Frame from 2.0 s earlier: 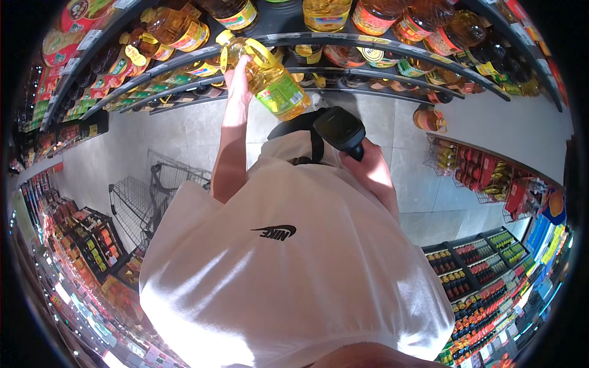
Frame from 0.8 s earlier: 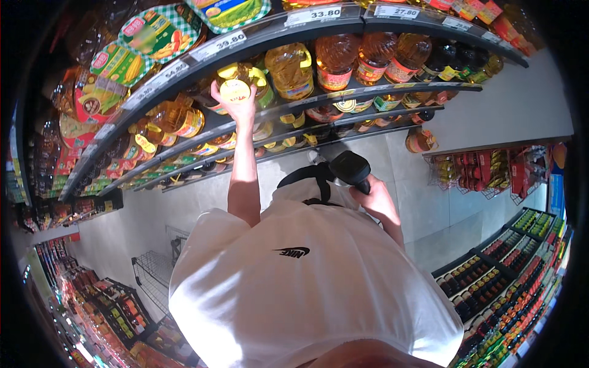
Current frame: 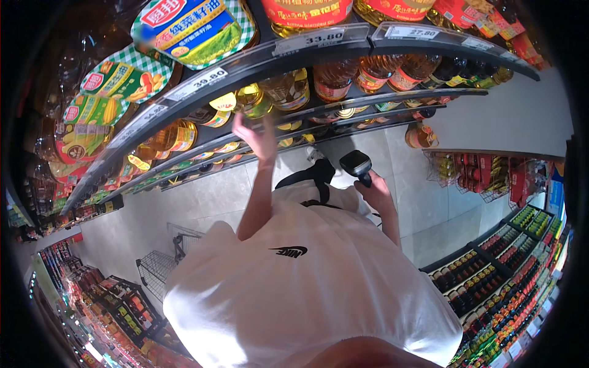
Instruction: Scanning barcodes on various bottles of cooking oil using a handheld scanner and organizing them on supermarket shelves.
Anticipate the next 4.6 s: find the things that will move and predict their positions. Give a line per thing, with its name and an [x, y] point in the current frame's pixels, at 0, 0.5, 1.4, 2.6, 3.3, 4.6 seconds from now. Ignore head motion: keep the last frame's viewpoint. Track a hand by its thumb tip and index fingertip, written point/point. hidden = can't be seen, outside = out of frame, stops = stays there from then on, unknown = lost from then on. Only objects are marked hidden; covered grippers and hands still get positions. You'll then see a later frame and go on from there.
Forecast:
yellow oil bottle with yellow and blue label: [287, 89] [281, 96] [279, 91] [281, 75] [251, 114] [300, 158]
black handheld barcode scanner: [357, 166] [385, 166] [412, 199] [404, 218] [409, 208] [372, 196]
left hand: [265, 116]/[239, 112] [300, 91]/[254, 89] [291, 92]/[251, 91] [301, 83]/[263, 77] [251, 114]/[226, 114] [293, 150]/[288, 142]
right hand: [357, 184]/[361, 176] [378, 172]/[380, 177] [405, 207]/[406, 209] [395, 229]/[395, 234] [400, 215]/[402, 217] [377, 215]/[372, 200]

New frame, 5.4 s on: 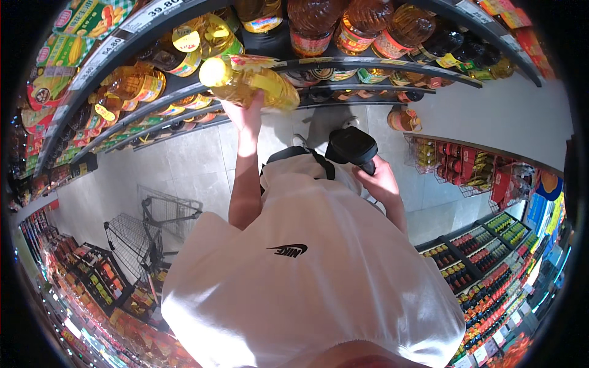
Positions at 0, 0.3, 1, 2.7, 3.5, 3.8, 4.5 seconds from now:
yellow oil bottle with yellow and blue label: [250, 85] [247, 37] [264, 35] stops
amber oil bottle with red cap and red label: [312, 26] [312, 26] [312, 26] [316, 84] [363, 113] [346, 109] [333, 99]
black handheld barcode scanner: [353, 149] [358, 147] [366, 143] [433, 111] [409, 129] [402, 131] [406, 123]
left hand: [254, 91]/[232, 77] [263, 43]/[218, 35] [285, 50]/[243, 43] [298, 86]/[293, 75] [345, 123]/[337, 86] [331, 151]/[336, 88] [316, 108]/[295, 74]
right hand: [355, 170]/[356, 157] [360, 168]/[360, 158] [364, 164]/[368, 152] [438, 129]/[429, 122] [405, 110]/[383, 104] [395, 116]/[383, 115] [406, 111]/[379, 92]

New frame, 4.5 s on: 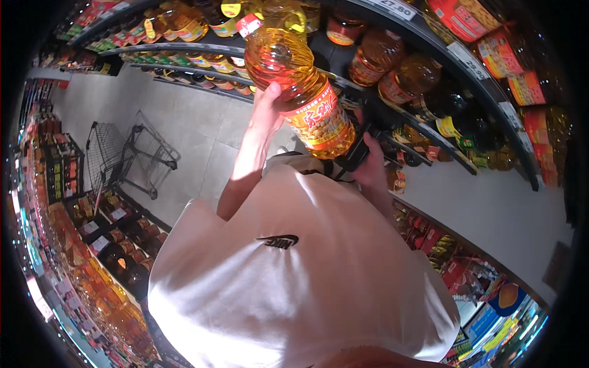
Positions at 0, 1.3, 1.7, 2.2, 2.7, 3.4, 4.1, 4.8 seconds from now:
amber oil bottle with red cap and red label: [299, 92] [280, 91] [280, 94] [281, 95] [281, 95] [285, 94] [315, 107] [330, 94]
black handheld barcode scanner: [361, 147] [335, 157] [332, 157] [331, 158] [333, 157] [331, 157] [359, 138] [362, 136]
left hand: [273, 85]/[282, 63] [248, 74]/[268, 65] [250, 77]/[270, 70] [251, 78]/[270, 72] [250, 77]/[270, 69] [253, 76]/[273, 69] [280, 77]/[301, 70] [314, 103]/[292, 72]
right hand: [362, 133]/[350, 111] [335, 182]/[339, 166] [331, 182]/[335, 167] [330, 184]/[336, 171] [331, 184]/[337, 169] [328, 182]/[335, 168] [357, 141]/[344, 133] [356, 132]/[350, 116]

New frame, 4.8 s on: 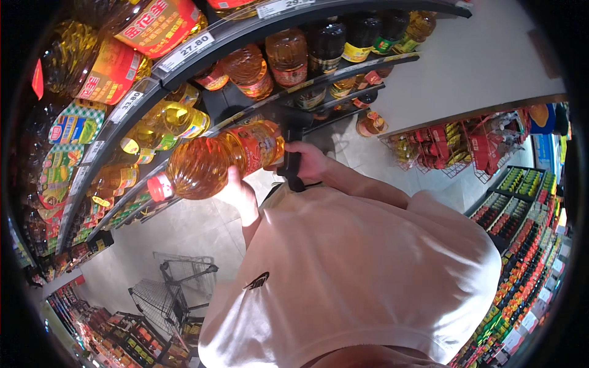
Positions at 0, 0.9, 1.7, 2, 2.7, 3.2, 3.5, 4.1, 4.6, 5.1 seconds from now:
amber oil bottle with red cap and red label: [221, 161] [202, 93] [210, 90] [210, 88] [203, 91] stops
amber oil bottle with red cap and orange label: [248, 72] [248, 72] [248, 72] [248, 72] [248, 75] [250, 87] [256, 100] [313, 192] [301, 235] [262, 224]
black handheld barcode scanner: [293, 140] [381, 150] [388, 137] [390, 128] [404, 114] [390, 119] [366, 121] [349, 172] [350, 224] [355, 251]
left hand: [230, 164]/[200, 157] [214, 90]/[178, 96] [230, 90]/[190, 97] [228, 90]/[196, 89] [244, 48]/[220, 54] [246, 72]/[224, 75] [247, 88]/[222, 88] [321, 203]/[305, 180] [364, 141]/[334, 91] [234, 253]/[232, 216]
right hand: [284, 144]/[270, 136] [372, 158]/[371, 144] [379, 146]/[376, 135] [382, 136]/[378, 125] [398, 121]/[392, 111] [386, 120]/[379, 110] [366, 139]/[354, 128] [349, 181]/[337, 177] [349, 234]/[336, 228] [358, 268]/[349, 258]

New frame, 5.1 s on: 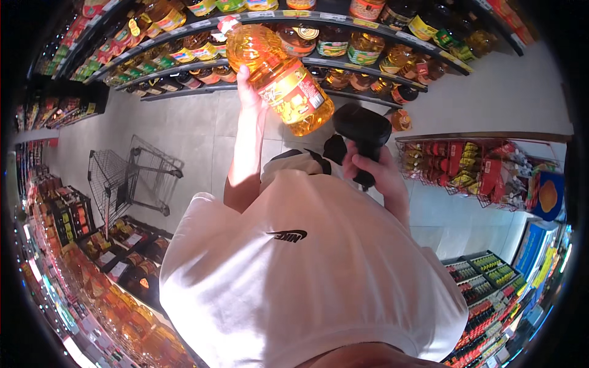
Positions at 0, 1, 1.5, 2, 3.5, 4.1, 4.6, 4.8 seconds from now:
amber oil bottle with red cap and orange label: [278, 78] [274, 95] [288, 97] [330, 77] outside outside outside outside
black handheld barcode scanner: [363, 133] [355, 150] [360, 134] [382, 104] [434, 87] [439, 98] [442, 104] [444, 101]
left hand: [240, 66]/[260, 50] [242, 82]/[260, 69] [256, 96]/[271, 75] [342, 98]/[300, 42] outside outside outside outside
right hand: [356, 157]/[350, 143] [351, 179]/[352, 166] [358, 143]/[345, 136] [376, 104]/[366, 97] [428, 90]/[425, 85] [434, 100]/[429, 93] stops

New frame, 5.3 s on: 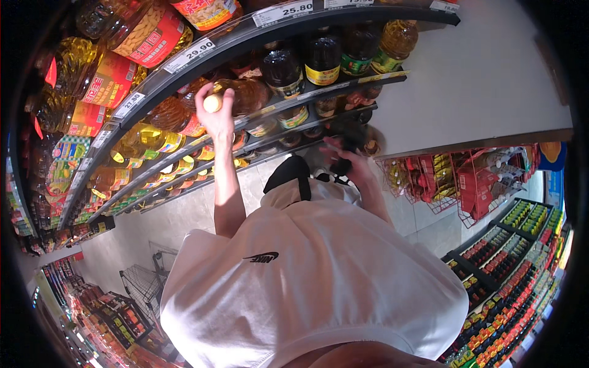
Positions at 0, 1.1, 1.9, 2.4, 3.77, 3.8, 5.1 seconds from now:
amber oil bottle with yellow cap: [237, 98] [259, 158] [237, 185] [235, 185] [238, 92] [237, 90] [239, 78]
black handheld barcode scanner: [347, 144] [322, 185] [276, 267] [276, 263] [361, 143] [366, 142] [385, 206]
left hand: [228, 90]/[211, 86] [243, 151]/[257, 114] [207, 190]/[223, 171] [206, 191]/[223, 172] [254, 100]/[210, 85] [253, 95]/[211, 81] [293, 41]/[274, 35]
right hand: [342, 151]/[337, 138] [310, 196]/[299, 180] [274, 286]/[281, 275] [274, 283]/[278, 274] [351, 151]/[346, 142] [356, 152]/[351, 143] [370, 213]/[372, 204]

